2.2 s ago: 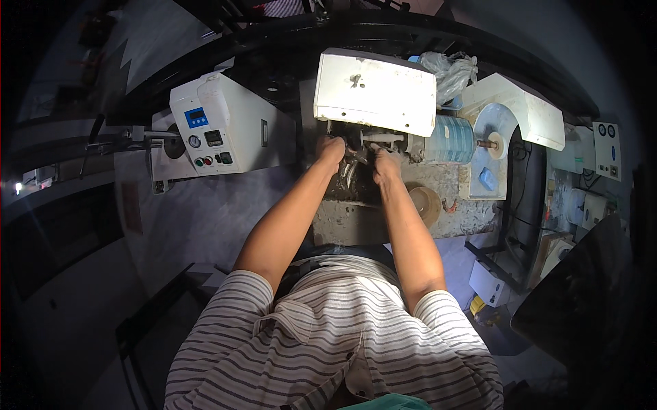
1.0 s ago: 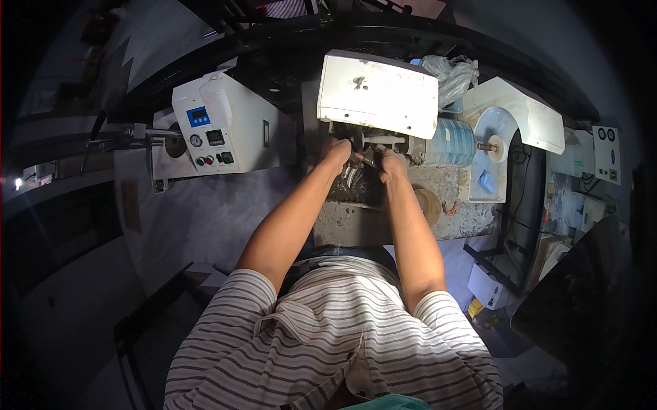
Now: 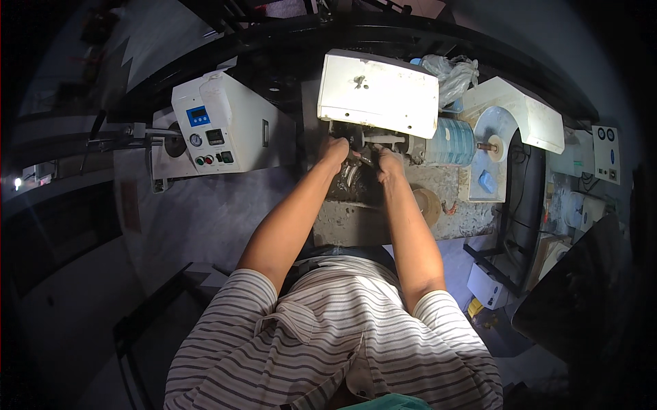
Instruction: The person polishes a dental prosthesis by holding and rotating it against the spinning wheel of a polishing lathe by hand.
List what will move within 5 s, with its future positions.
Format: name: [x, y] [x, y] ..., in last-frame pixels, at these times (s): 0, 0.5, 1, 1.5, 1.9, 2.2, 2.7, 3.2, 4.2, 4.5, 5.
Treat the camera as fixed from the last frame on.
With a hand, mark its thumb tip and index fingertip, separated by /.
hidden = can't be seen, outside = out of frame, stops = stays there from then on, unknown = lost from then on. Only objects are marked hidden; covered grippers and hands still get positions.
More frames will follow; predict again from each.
slurry-coated dental prosthesis: [357, 155] [340, 162] [331, 169] [340, 160] [347, 157] [354, 156] [350, 161] [351, 160] [325, 164] [333, 158] [349, 156]
left hand: [343, 141]/[344, 143] [331, 160]/[326, 149] [325, 175]/[326, 157] [332, 170]/[336, 152] [339, 161]/[340, 141] [341, 149]/[340, 139] [337, 159]/[335, 139] [336, 159]/[338, 142] [320, 164]/[320, 148] [325, 166]/[329, 150] [337, 155]/[335, 136]
right hand: [378, 144]/[372, 145] [362, 156]/[373, 147] [352, 198]/[352, 185] [360, 178]/[361, 165] [369, 161]/[368, 154] [373, 154]/[370, 149] [365, 162]/[361, 157] [363, 158]/[362, 158] [338, 188]/[333, 170] [360, 178]/[357, 167] [366, 161]/[363, 154]

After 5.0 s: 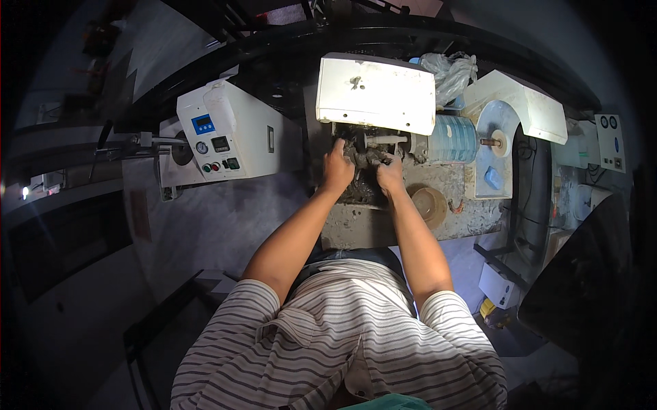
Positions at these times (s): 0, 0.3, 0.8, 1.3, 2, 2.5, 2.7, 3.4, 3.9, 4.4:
slurry-coated dental prosthesis: [356, 158] [361, 156] [362, 158] [353, 161] [353, 156] [349, 160] [349, 159] [354, 162] [338, 163] [353, 159]
left hand: [344, 157]/[342, 139] [347, 152]/[344, 136] [347, 154]/[344, 140] [345, 162]/[344, 147] [339, 170]/[339, 156] [338, 169]/[343, 156] [342, 165]/[344, 148] [341, 164]/[337, 146] [331, 168]/[332, 151] [343, 165]/[347, 149]
right hand: [373, 163]/[370, 156] [378, 158]/[376, 152] [377, 158]/[375, 154] [372, 159]/[371, 158] [364, 173]/[375, 156] [370, 180]/[367, 170] [369, 170]/[369, 157] [368, 161]/[367, 157] [346, 200]/[342, 189] [371, 171]/[372, 160]

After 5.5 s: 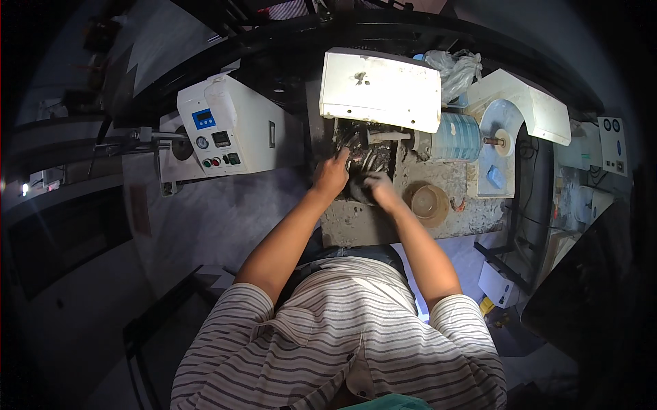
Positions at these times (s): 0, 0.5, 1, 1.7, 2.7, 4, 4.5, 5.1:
left hand: [338, 165]/[342, 150] [341, 159]/[340, 140] [342, 154]/[338, 136] [334, 165]/[340, 149] [348, 160]/[346, 142] [348, 158]/[345, 143] [337, 173]/[339, 157] [341, 163]/[340, 145]
right hand: [363, 185]/[362, 180] [368, 161]/[367, 158] [367, 156]/[366, 152] [369, 178]/[365, 169] [369, 155]/[367, 153] [370, 152]/[369, 148] [355, 201]/[356, 188] [370, 164]/[369, 156]

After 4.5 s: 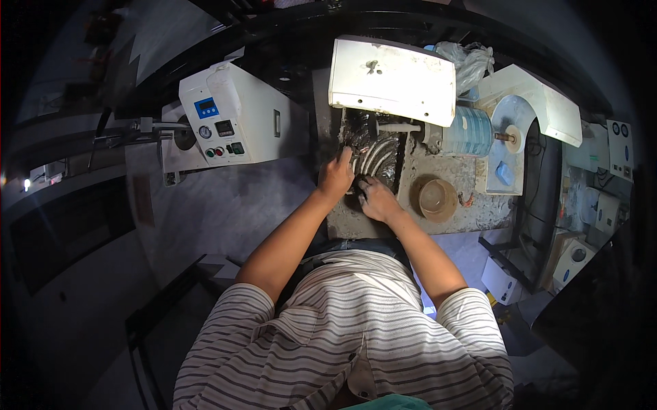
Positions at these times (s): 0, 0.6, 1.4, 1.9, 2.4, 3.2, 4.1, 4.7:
slurry-coated dental prosthesis: [355, 155] [359, 146] [367, 146] [369, 145] [366, 146] [372, 146] [368, 149] [364, 148]
left hand: [347, 163]/[348, 147] [350, 152]/[350, 134] [354, 144]/[355, 126] [357, 150]/[358, 134] [354, 147]/[354, 130] [359, 145]/[357, 136] [357, 150]/[358, 135] [357, 150]/[357, 135]
right hand: [363, 193]/[364, 179] [380, 155]/[379, 146] [380, 147]/[377, 146] [379, 151]/[375, 146] [375, 145]/[375, 144] [385, 143]/[385, 138] [381, 146]/[378, 141] [378, 146]/[376, 141]

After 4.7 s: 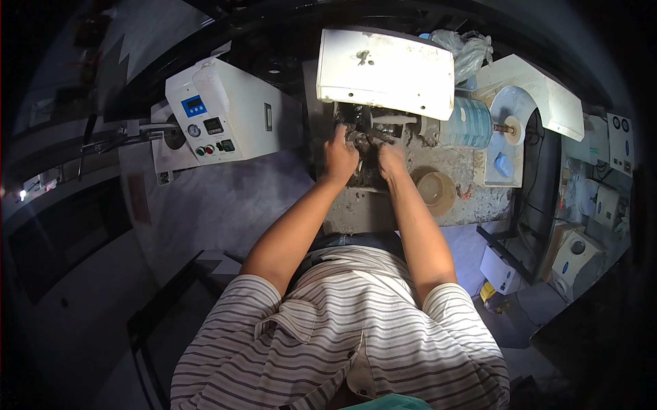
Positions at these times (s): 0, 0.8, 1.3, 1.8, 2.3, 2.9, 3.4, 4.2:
slurry-coated dental prosthesis: [359, 139] [356, 140] [349, 149] [351, 145] [366, 137] [367, 136] [366, 135] [347, 138]
left hand: [352, 142]/[352, 127] [346, 143]/[345, 126] [342, 159]/[342, 142] [347, 157]/[349, 138] [356, 144]/[358, 132] [357, 144]/[358, 130] [356, 141]/[358, 130] [339, 145]/[342, 131]
right hand: [373, 137]/[371, 132] [375, 137]/[371, 132] [351, 185]/[349, 167] [379, 157]/[378, 145] [375, 143]/[375, 139] [379, 146]/[379, 137] [379, 147]/[379, 138] [356, 171]/[359, 149]

